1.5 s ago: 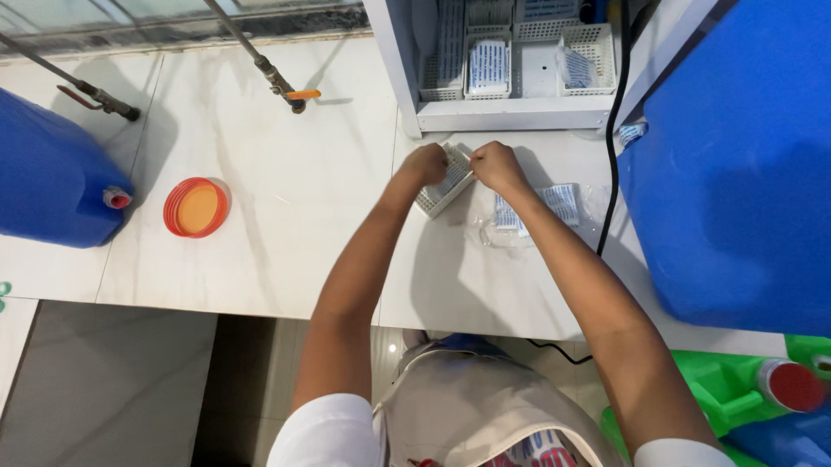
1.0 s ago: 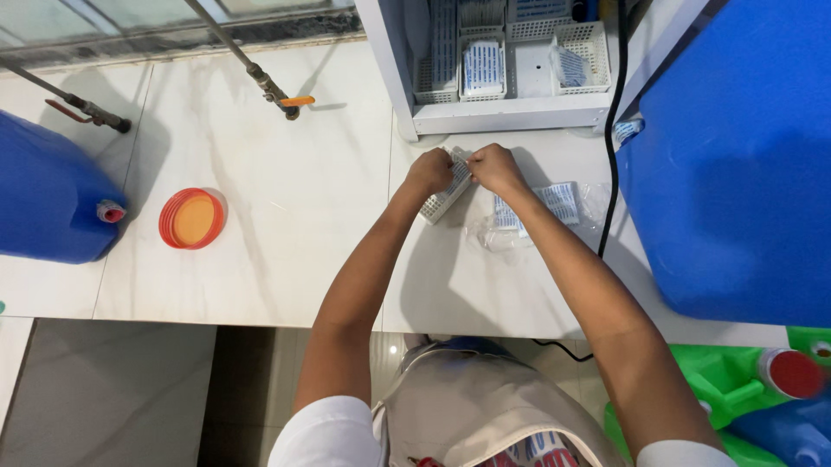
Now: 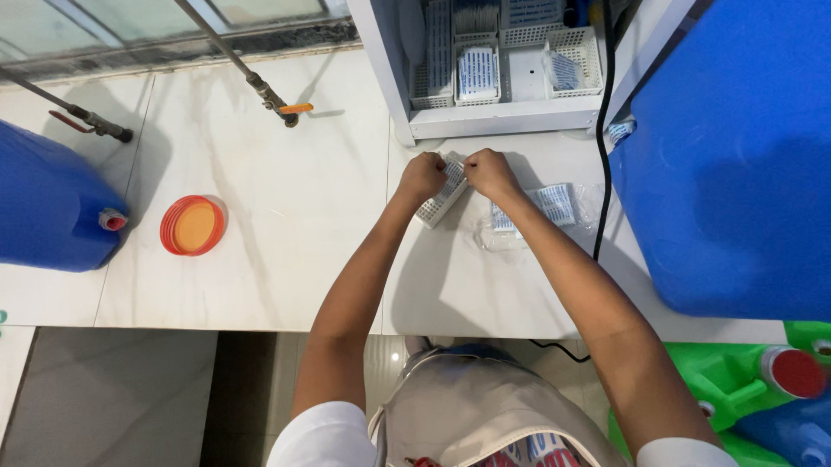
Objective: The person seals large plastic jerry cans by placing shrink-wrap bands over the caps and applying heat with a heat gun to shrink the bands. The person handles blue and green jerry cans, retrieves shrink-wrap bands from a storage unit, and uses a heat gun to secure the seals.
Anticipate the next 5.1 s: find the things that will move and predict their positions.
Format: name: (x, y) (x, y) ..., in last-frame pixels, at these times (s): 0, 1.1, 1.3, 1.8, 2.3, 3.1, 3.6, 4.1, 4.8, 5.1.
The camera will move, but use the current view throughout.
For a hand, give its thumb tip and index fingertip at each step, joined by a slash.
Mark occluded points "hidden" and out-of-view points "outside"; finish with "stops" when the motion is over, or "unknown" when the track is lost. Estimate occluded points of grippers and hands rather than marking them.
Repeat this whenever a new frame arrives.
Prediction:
small white perforated basket: (444, 191) (435, 193) (435, 193) (435, 193) (435, 193) (439, 174) (433, 176) (440, 176) (433, 181) (433, 181)
bunch of small blue-printed shrink bands: hidden (520, 219) (518, 224) (498, 195) (440, 158) (450, 163) (439, 173) (448, 172) (440, 176) (440, 176)
left hand: (445, 173)/(447, 166) (504, 225)/(509, 227) (511, 219)/(515, 228) (498, 202)/(502, 193) (444, 163)/(453, 155) (442, 181)/(440, 171) (435, 193)/(431, 183) (446, 197)/(451, 188) (519, 224)/(530, 204) (515, 214)/(529, 196)
right hand: (461, 163)/(457, 165) (534, 236)/(532, 218) (527, 248)/(524, 231) (510, 217)/(518, 188) (455, 175)/(458, 148) (459, 183)/(453, 175) (448, 181)/(443, 165) (545, 200)/(538, 193) (533, 229)/(560, 212) (546, 222)/(562, 218)

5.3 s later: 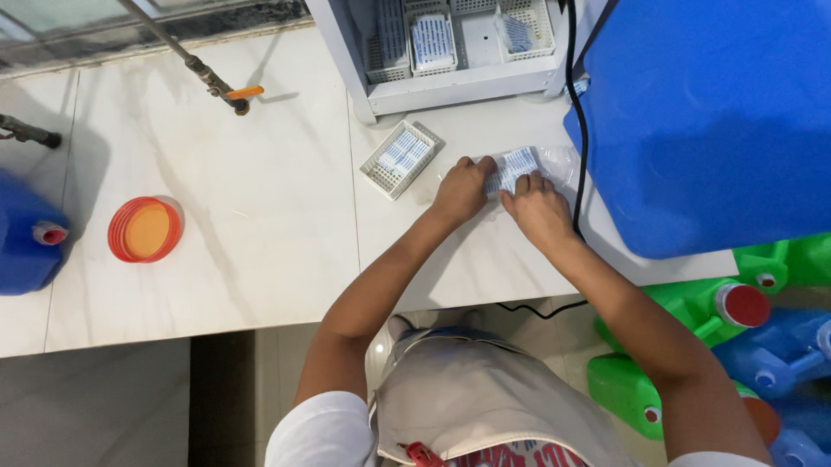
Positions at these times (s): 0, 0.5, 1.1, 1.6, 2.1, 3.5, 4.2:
bunch of small blue-printed shrink bands: (499, 180) (506, 178) (496, 182) (490, 180) (429, 154) (412, 151) (408, 151)
left hand: (482, 186)/(490, 169) (487, 184)/(506, 158) (476, 190)/(489, 169) (465, 202)/(478, 166) (414, 171)/(420, 150) (406, 175)/(398, 156) (518, 184)/(527, 182)
right hand: (505, 194)/(526, 186) (523, 187)/(531, 185) (505, 188)/(500, 166) (505, 191)/(496, 170) (448, 149)/(434, 141) (507, 148)/(501, 145) (539, 165)/(539, 154)

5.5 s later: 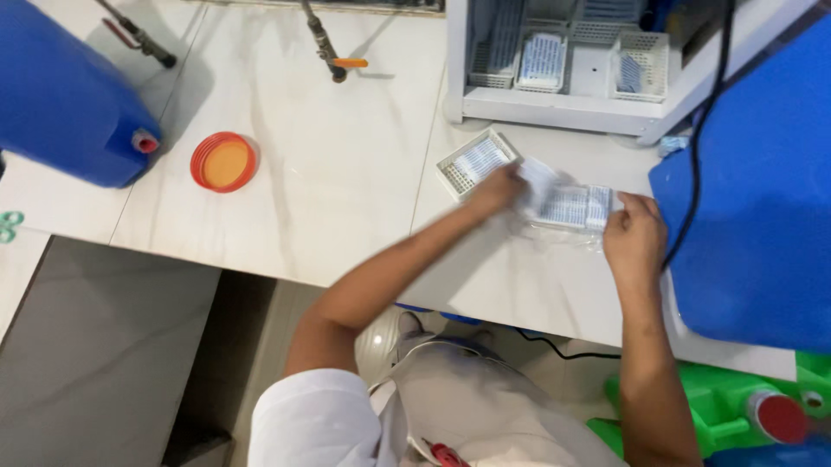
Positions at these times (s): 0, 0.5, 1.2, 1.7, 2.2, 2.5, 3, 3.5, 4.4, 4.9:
bunch of small blue-printed shrink bands: (535, 185) (488, 152) (477, 159) hidden hidden hidden hidden hidden hidden hidden
red screw cap: (223, 162) (223, 162) (223, 162) (234, 166) (64, 176) (69, 158) (4, 142) outside outside outside
orange valve lever: (119, 34) (119, 34) (119, 34) (119, 34) (176, 50) (202, 58) (164, 47) hidden hidden (158, 58)
left hand: (533, 180)/(536, 174) (478, 152)/(478, 140) (469, 183)/(463, 165) (254, 197)/(251, 188) (76, 193)/(87, 184) (57, 167)/(72, 169) outside/(15, 135) outside outside outside
right hand: (618, 209)/(615, 192) (495, 146)/(485, 137) (494, 140)/(483, 136) (173, 77)/(151, 53) (189, 79)/(164, 39) (190, 63)/(200, 42) (163, 50)/(160, 37) (158, 49)/(160, 37) (166, 60)/(168, 50) outside

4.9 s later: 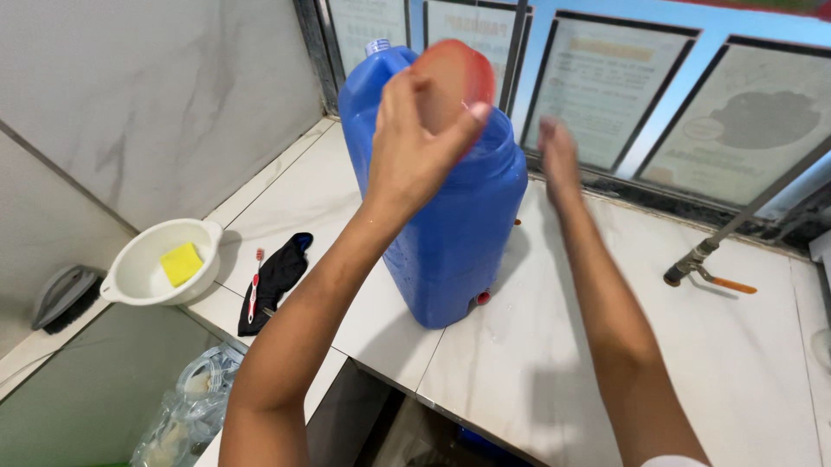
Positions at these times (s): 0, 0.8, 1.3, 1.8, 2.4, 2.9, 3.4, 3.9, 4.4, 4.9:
red screw cap: (452, 88) (466, 134) (464, 133) (442, 132) (475, 134) stops
large clear printed shrink band: hidden hidden hidden hidden hidden hidden outside (705, 341) (537, 190) (571, 147)
left hand: (478, 116)/(425, 79) (428, 111)/(381, 81) (429, 130)/(405, 88) (533, 130)/(537, 95) (417, 294)/(399, 289) (604, 312)/(599, 284) (804, 333)/(793, 347) (676, 301)/(689, 308) (486, 222)/(490, 173) (324, 132)/(296, 134)
right hand: (543, 124)/(532, 105) (512, 65)/(485, 70) (509, 93)/(491, 97) (625, 144)/(592, 118) outside outside outside (764, 347)/(744, 327) (610, 193)/(597, 170) (630, 181)/(608, 139)

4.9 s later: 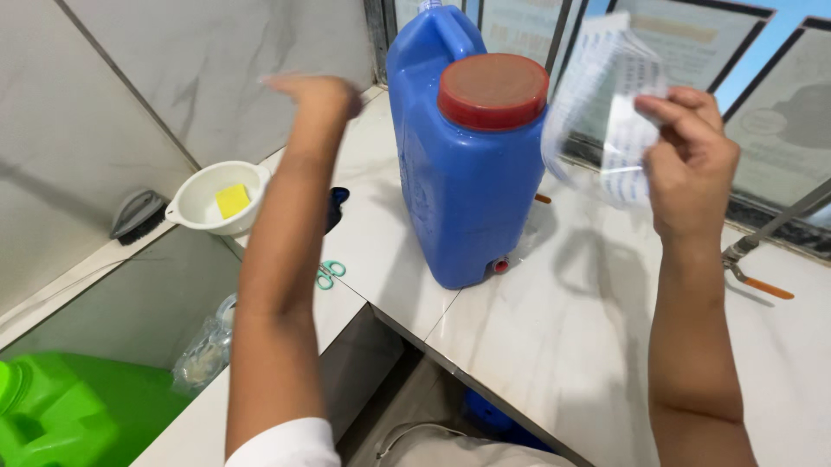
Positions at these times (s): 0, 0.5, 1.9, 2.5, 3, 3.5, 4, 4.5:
large clear printed shrink band: (604, 114) (501, 95) hidden (482, 118) stops
red and black heat gun: hidden hidden hidden outside outside (711, 171) (726, 217) (675, 272)
left hand: (371, 88)/(345, 88) (485, 84)/(455, 36) (521, 51)/(509, 33) (806, 207)/(786, 198) (554, 36)/(533, 38) (486, 56)/(491, 45) (507, 55)/(509, 40) outside/(494, 8)
right hand: (659, 153)/(641, 107) (565, 105)/(548, 62) (694, 64)/(704, 26) outside unknown

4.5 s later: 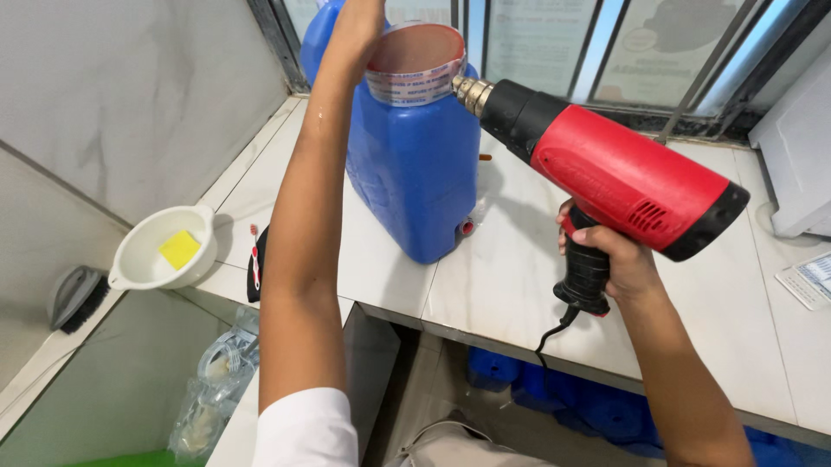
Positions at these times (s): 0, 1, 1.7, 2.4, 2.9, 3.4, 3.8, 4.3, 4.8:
blue jerry can with spigot: (409, 156) (409, 156) (409, 156) (409, 156) (407, 162) (399, 163) (409, 178) (438, 186) (473, 192)
red and black heat gun: (617, 175) (569, 115) outside outside (701, 30) (670, 63) (726, 111) (752, 217) (652, 227)
left hand: outside (305, 58)/(318, 26) (393, 99)/(399, 70) (312, 39)/(324, 30) (322, 95)/(344, 96) (328, 113)/(347, 113) (312, 171)/(330, 169) (350, 254)/(358, 232) (425, 227)/(390, 193)
right hand: (579, 235)/(567, 214) (551, 206)/(552, 179) (595, 26)/(605, 11) (704, 38)/(670, 53) (706, 96)/(663, 107) (676, 120)/(639, 126) (706, 171)/(672, 158) (733, 252)/(718, 226) (661, 263)/(643, 236)

